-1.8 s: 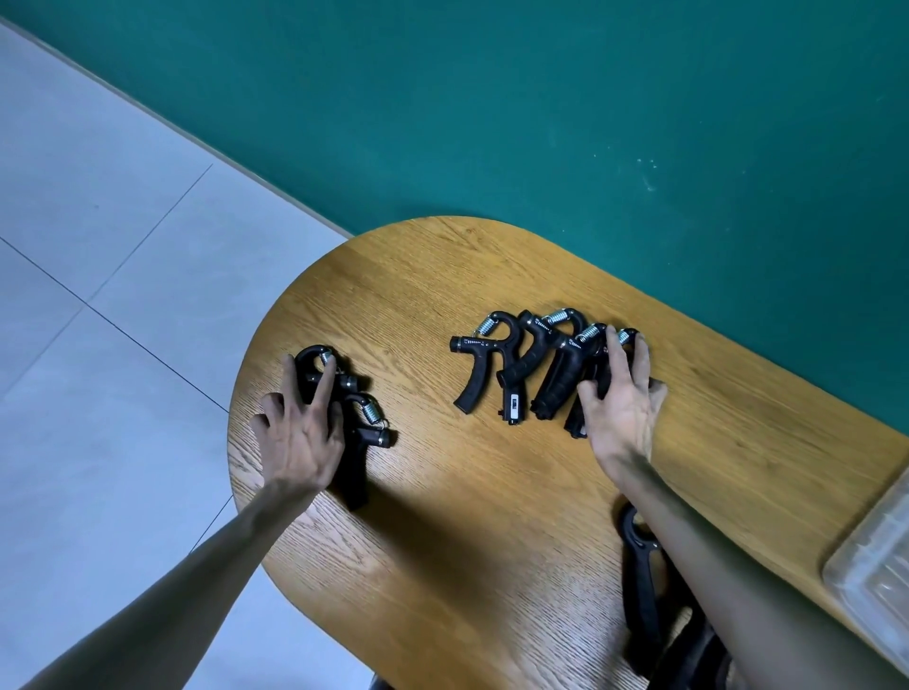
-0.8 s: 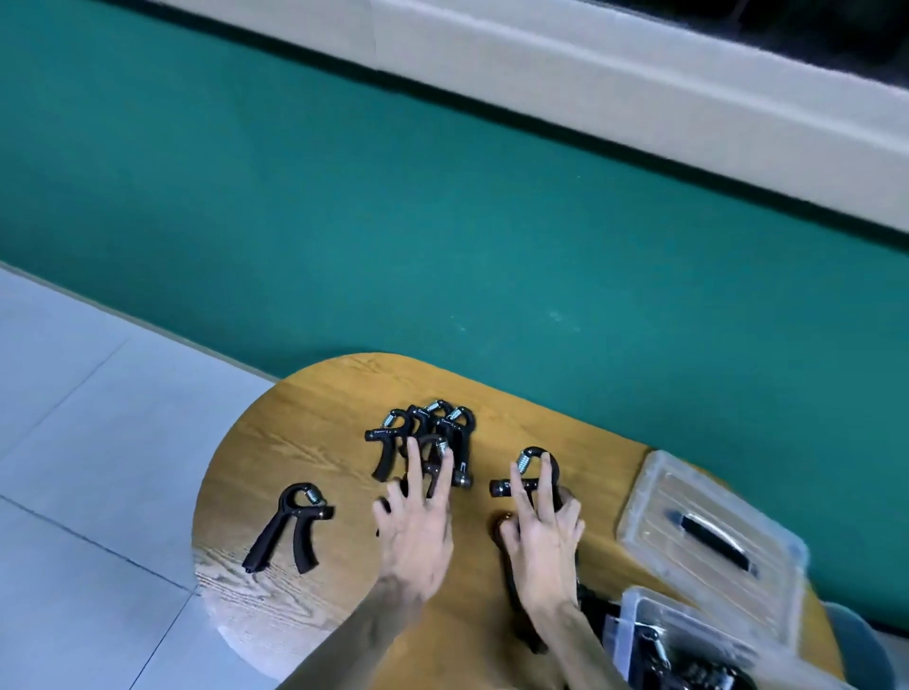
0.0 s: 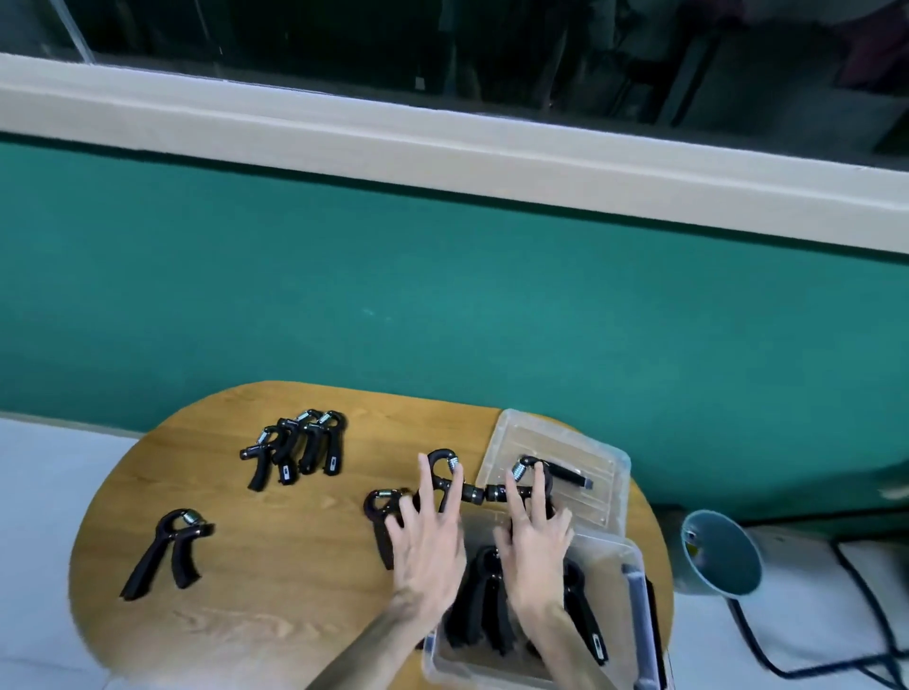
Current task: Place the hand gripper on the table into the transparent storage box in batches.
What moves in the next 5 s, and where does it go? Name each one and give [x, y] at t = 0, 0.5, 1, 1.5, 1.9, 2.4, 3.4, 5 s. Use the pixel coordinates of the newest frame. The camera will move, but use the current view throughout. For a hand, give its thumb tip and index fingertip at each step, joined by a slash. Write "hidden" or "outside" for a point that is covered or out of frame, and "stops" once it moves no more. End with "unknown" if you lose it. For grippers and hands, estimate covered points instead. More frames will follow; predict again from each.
black hand gripper: [442, 492] [509, 552] [499, 580] [499, 580] [498, 579] [490, 580] stops
black hand gripper: [525, 495] [580, 578] [570, 594] stops
left hand: [449, 523]/[452, 461] [515, 581]/[524, 520] [503, 611]/[507, 545] [510, 594]/[501, 542] [520, 590]/[498, 548] [514, 583]/[492, 549] [288, 545]/[277, 514] [192, 539]/[172, 510]
right hand: [510, 534]/[513, 475] [563, 630]/[565, 565] [563, 635]/[561, 578] [558, 627]/[557, 573] [568, 627]/[557, 567] [539, 572]/[541, 548] [319, 534]/[329, 505] [309, 448]/[311, 417]

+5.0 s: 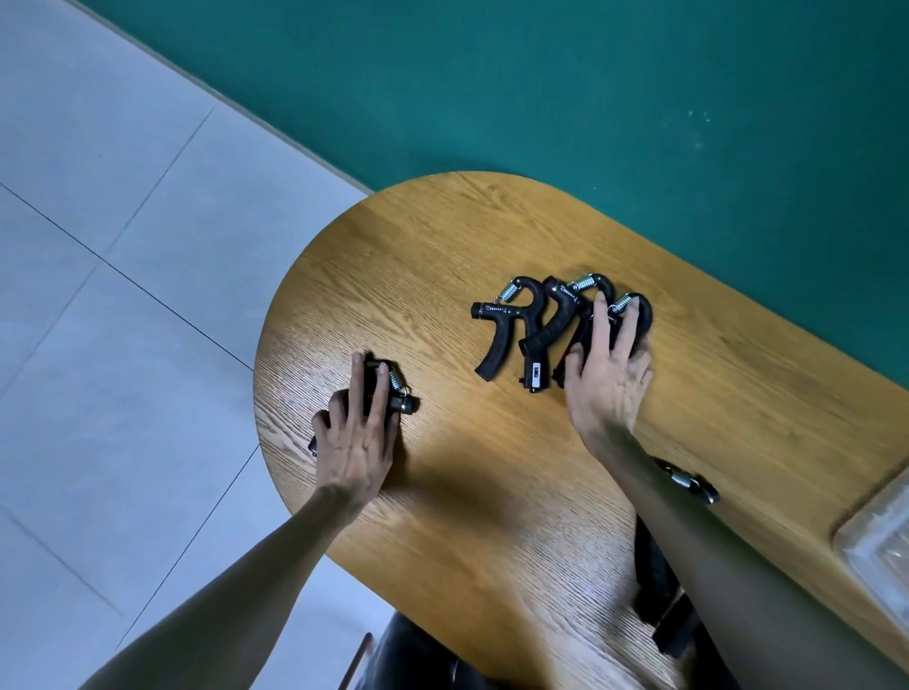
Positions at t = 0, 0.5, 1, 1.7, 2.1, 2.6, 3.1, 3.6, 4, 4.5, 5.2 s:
black hand gripper: [366, 404] [381, 411] [433, 449] [541, 570] outside outside outside outside outside outside outside
black hand gripper: [614, 333] [618, 351] [616, 431] [679, 585] outside outside outside outside outside stops
left hand: [394, 414]/[374, 364] [398, 423]/[384, 372] [445, 468]/[434, 409] [568, 585]/[562, 528] outside/[724, 689] outside outside outside outside outside outside
right hand: [583, 349]/[607, 298] [598, 373]/[606, 314] [596, 462]/[599, 402] [657, 624]/[668, 562] outside outside outside outside outside outside outside

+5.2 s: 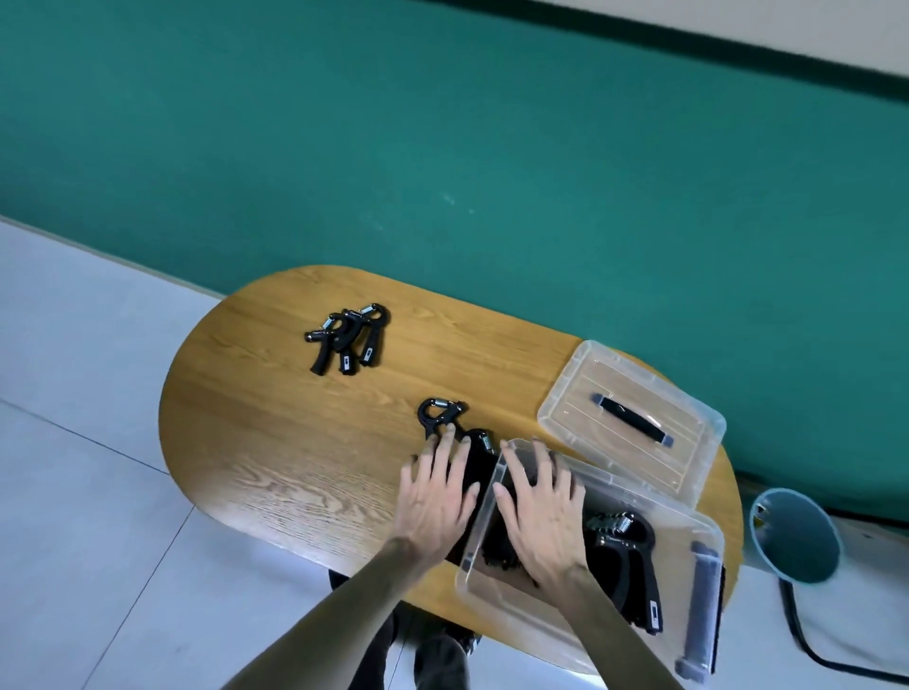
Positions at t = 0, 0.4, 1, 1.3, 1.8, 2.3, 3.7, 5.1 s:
black hand gripper: [364, 329] [364, 329] [364, 329] [364, 329] [364, 329] [364, 329] [363, 325] [400, 412]
black hand gripper: [440, 424] [440, 424] [440, 424] [440, 424] [407, 412] [396, 406] [341, 413] [321, 410]
left hand: [474, 481]/[457, 436] [422, 459]/[413, 420] [399, 421]/[387, 386] [444, 449]/[440, 418] [394, 450]/[399, 405] [404, 423]/[387, 393] [356, 422]/[336, 395] [353, 431]/[341, 383]
right hand: [500, 485]/[513, 447] [456, 452]/[473, 427] [426, 408]/[438, 391] [442, 385]/[453, 371] [424, 375]/[436, 365] [405, 362]/[416, 352] [348, 348]/[351, 313] [392, 441]/[388, 398]

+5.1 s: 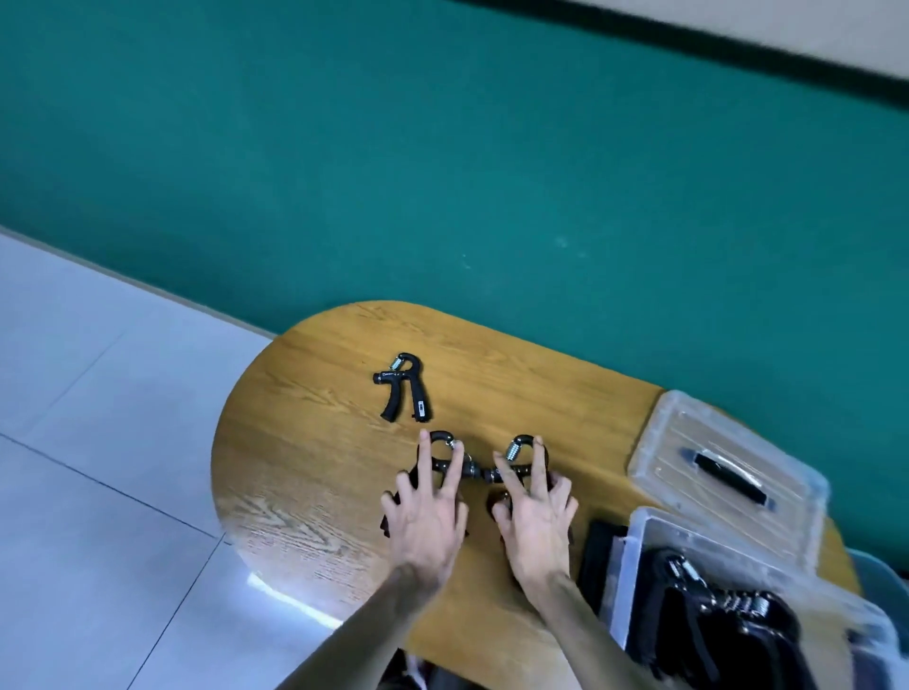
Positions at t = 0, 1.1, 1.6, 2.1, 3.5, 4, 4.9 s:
black hand gripper: [520, 474] [832, 657] [800, 638] [778, 637] stops
black hand gripper: [436, 471] [733, 610] [704, 604] [696, 602] [691, 595] stops
black hand gripper: [504, 524] [504, 524] [504, 524] [504, 524] [504, 524] [518, 520] [431, 498]
left hand: [467, 495]/[459, 440] [768, 659]/[797, 596] [739, 640]/[750, 581] [725, 631]/[734, 572] [546, 557]/[520, 509] [554, 527]/[524, 484] [446, 503]/[429, 463]
right hand: [508, 507]/[502, 456] outside/[819, 629] [783, 668]/[786, 603] [760, 677]/[765, 614] [603, 530]/[606, 506] [579, 443]/[579, 423] [417, 392]/[420, 373]

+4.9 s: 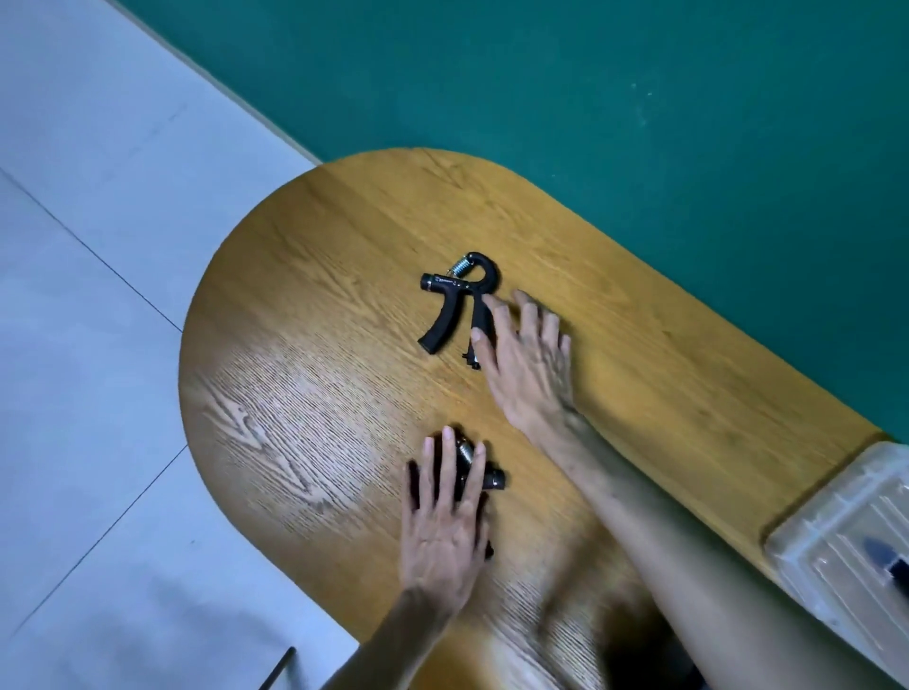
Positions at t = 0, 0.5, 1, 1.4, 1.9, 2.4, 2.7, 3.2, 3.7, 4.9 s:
black hand gripper: [463, 299] [479, 318] [494, 337] [539, 401] [683, 492] outside outside outside outside outside
black hand gripper: [457, 481] [447, 481] [437, 481] [428, 467] [504, 464] outside outside outside outside outside

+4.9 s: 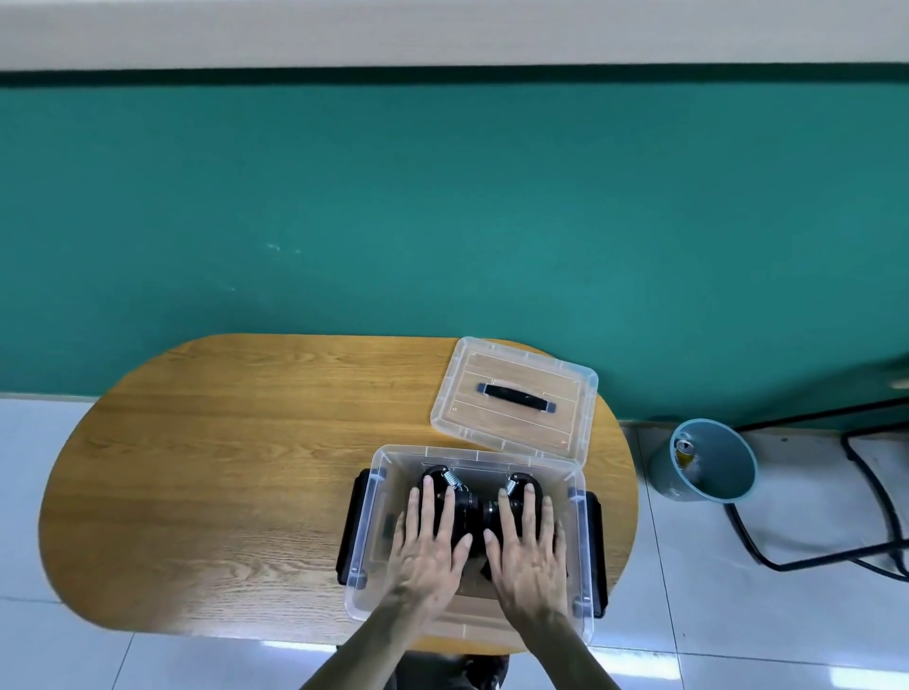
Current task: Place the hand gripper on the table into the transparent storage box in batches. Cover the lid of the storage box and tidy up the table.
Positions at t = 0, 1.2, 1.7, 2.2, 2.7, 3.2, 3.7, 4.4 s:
transparent box lid with black handle: [516, 398] [516, 398] [516, 398] [517, 407] [514, 402] [518, 384] [513, 362] [493, 484]
left hand: [466, 536]/[446, 484] [449, 401]/[440, 372] unknown
right hand: [492, 529]/[509, 501] [537, 399]/[542, 374] unknown

